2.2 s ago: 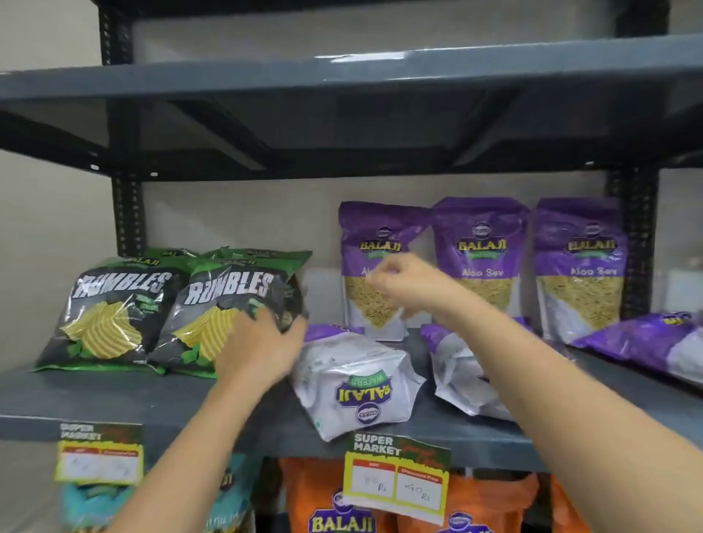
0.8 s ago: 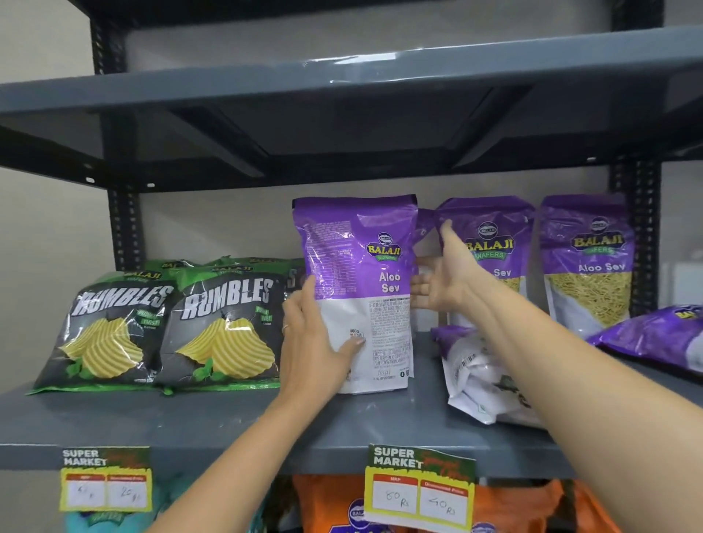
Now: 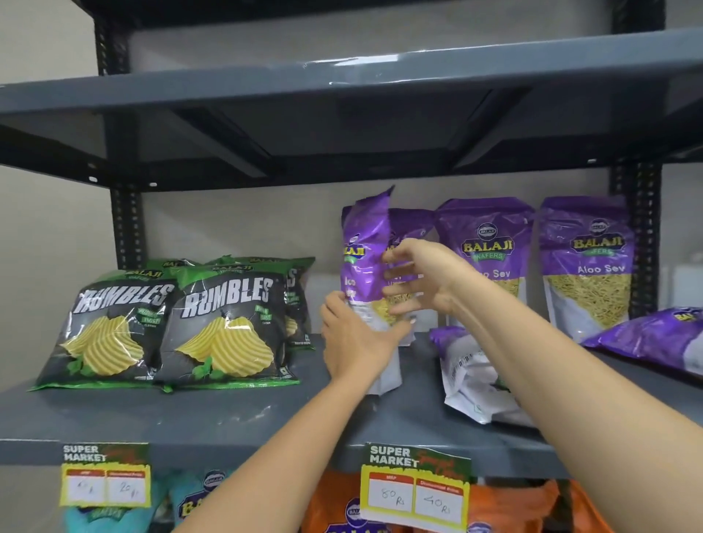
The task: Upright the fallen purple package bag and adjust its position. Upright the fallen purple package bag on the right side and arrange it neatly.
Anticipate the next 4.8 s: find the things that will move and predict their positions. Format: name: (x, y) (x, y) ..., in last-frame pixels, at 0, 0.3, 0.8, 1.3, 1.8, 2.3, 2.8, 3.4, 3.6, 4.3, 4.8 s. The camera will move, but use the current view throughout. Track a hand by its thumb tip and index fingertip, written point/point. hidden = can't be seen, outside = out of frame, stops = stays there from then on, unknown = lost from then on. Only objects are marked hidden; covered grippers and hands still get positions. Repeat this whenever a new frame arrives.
purple Balaji Aloo Sev bag: (370, 292) (358, 290) (355, 288) (352, 288) (342, 298) (325, 302) stops
purple Balaji Aloo Sev bag: (483, 374) (483, 374) (483, 374) (483, 374) (483, 374) (483, 374) (504, 372) (511, 315) (510, 285) (511, 282) (518, 286)
left hand: (413, 320)/(351, 300) (361, 317)/(340, 305) (328, 314)/(333, 306) (350, 352)/(338, 323) (342, 379)/(322, 330) (387, 345)/(383, 335) (496, 338)/(497, 354) (518, 322)/(427, 259) (520, 322)/(454, 240) (566, 349)/(536, 312) (592, 314)/(505, 311)
right hand: (388, 259)/(379, 265) (400, 266)/(400, 255) (372, 296)/(379, 287) (365, 336)/(377, 316) (373, 349)/(378, 318) (503, 275)/(508, 276) (511, 327)/(520, 363) (535, 303)/(549, 295) (536, 292)/(551, 267) (563, 293)/(544, 301) (544, 326)/(530, 297)

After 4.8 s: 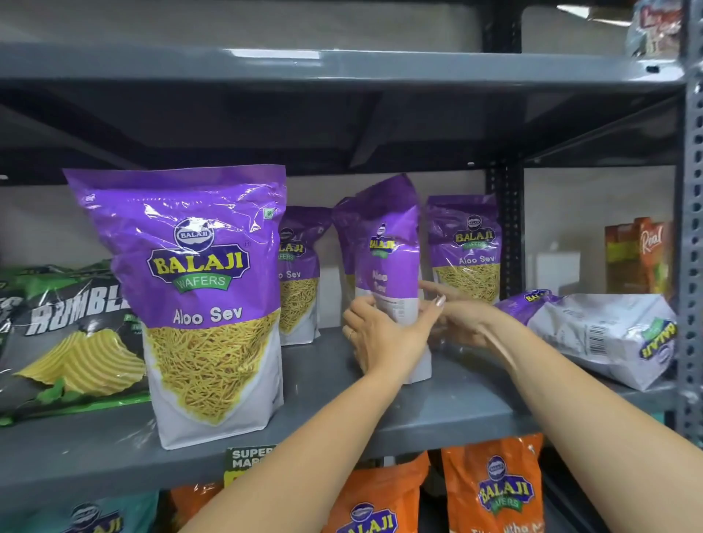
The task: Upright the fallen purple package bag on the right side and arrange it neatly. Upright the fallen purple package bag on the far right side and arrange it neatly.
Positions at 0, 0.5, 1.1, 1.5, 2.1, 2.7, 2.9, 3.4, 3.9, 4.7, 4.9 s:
purple Balaji Aloo Sev bag: (392, 279) (384, 284) (384, 283) (379, 292) (373, 298) stops
purple Balaji Aloo Sev bag: (589, 333) (589, 333) (589, 333) (589, 333) (589, 333) (577, 331) (578, 328) (512, 277) (523, 275) (521, 276) (512, 278)
left hand: (443, 302)/(380, 303) (368, 286)/(374, 294) (397, 312)/(360, 299) (382, 325)/(351, 306) (404, 367)/(323, 327) (567, 310)/(574, 320) (576, 315)/(568, 317) (521, 305)/(478, 250) (522, 327)/(487, 261) (566, 272)/(499, 297) (505, 272)/(489, 295)
right hand: (416, 314)/(407, 288) (421, 304)/(404, 289) (413, 322)/(406, 302) (410, 332)/(404, 305) (437, 309)/(438, 283) (577, 300)/(588, 316) (588, 297)/(591, 302) (533, 278)/(537, 291) (578, 266)/(548, 276) (530, 305)/(539, 294) (551, 265)/(539, 274)

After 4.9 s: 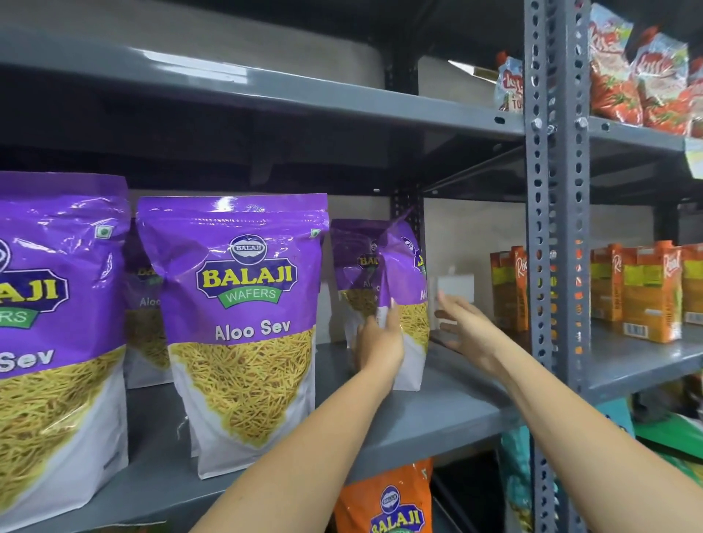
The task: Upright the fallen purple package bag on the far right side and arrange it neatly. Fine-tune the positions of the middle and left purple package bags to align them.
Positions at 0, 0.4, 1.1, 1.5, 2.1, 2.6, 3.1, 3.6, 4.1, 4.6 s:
purple Balaji Aloo Sev bag: (27, 347) (27, 347) (27, 347) (27, 347) (27, 347) (27, 347) (27, 347) (27, 347) (27, 347) (42, 339)
purple Balaji Aloo Sev bag: (400, 302) (387, 297) (395, 298) (413, 304) (421, 306) stops
left hand: (392, 297)/(383, 319) (348, 310)/(349, 321) (363, 302)/(356, 319) (384, 321)/(376, 338) (396, 335)/(371, 336) (221, 372)/(155, 336) (247, 380)/(188, 335) (237, 394)/(168, 337) outside outside
right hand: (433, 290)/(427, 298) (420, 305)/(413, 311) (417, 331)/(414, 308) (438, 335)/(434, 314) (449, 343)/(444, 318) (299, 386)/(324, 330) (247, 412)/(286, 336) (250, 409)/(296, 334) (49, 405)/(112, 334) outside/(86, 363)

